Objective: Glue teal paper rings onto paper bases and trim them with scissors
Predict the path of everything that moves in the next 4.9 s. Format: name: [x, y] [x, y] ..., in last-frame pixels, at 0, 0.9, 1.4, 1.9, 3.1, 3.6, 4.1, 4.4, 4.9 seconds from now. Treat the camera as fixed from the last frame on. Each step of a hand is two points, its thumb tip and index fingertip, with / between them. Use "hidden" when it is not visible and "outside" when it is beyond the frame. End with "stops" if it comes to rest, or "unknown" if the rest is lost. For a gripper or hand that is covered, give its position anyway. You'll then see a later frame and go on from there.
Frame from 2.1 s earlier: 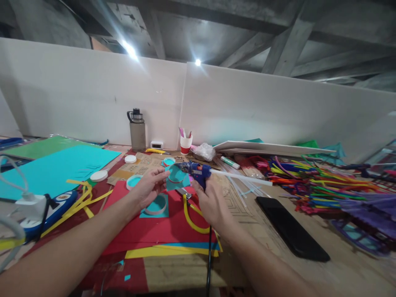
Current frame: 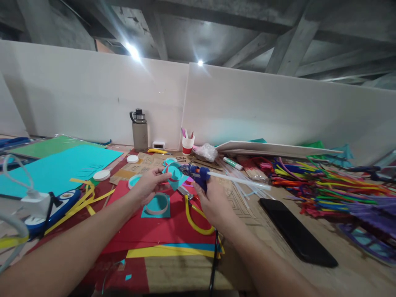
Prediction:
left hand: [173, 174]/[171, 173] [170, 170]/[173, 170] [171, 173]/[175, 170] [170, 171]/[172, 172] [170, 171]/[171, 167] [168, 168]/[171, 163] [171, 171]/[173, 167] [170, 171]/[172, 167] [167, 167]/[168, 164]

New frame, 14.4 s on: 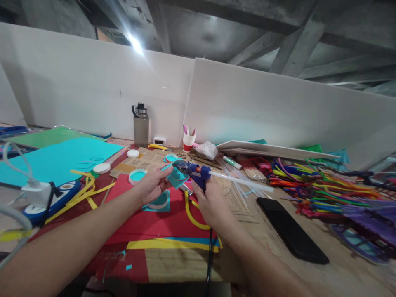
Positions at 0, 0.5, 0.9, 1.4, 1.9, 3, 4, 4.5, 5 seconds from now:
blue hot glue gun: [200, 172] [201, 172] [202, 172] [204, 171] [199, 173] [201, 171] [203, 170] [214, 169] [223, 168]
teal paper ring on teal base: [178, 173] [179, 172] [179, 172] [179, 172] [175, 166] [174, 168] [172, 167] [164, 160] [165, 169]
left hand: [174, 168]/[178, 166] [175, 172]/[178, 165] [174, 168]/[179, 165] [174, 169]/[178, 166] [172, 165]/[175, 161] [172, 166]/[172, 162] [171, 165]/[170, 160] [164, 158]/[164, 155] [164, 163]/[162, 160]

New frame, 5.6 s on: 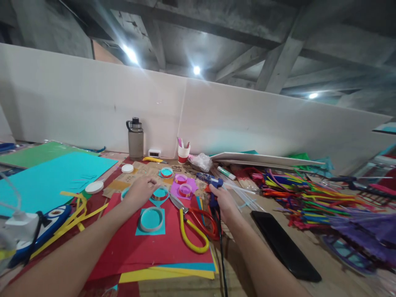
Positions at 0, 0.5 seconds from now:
blue hot glue gun: [213, 183] [215, 167]
right hand: [208, 184]/[210, 189] [213, 168]/[211, 173]

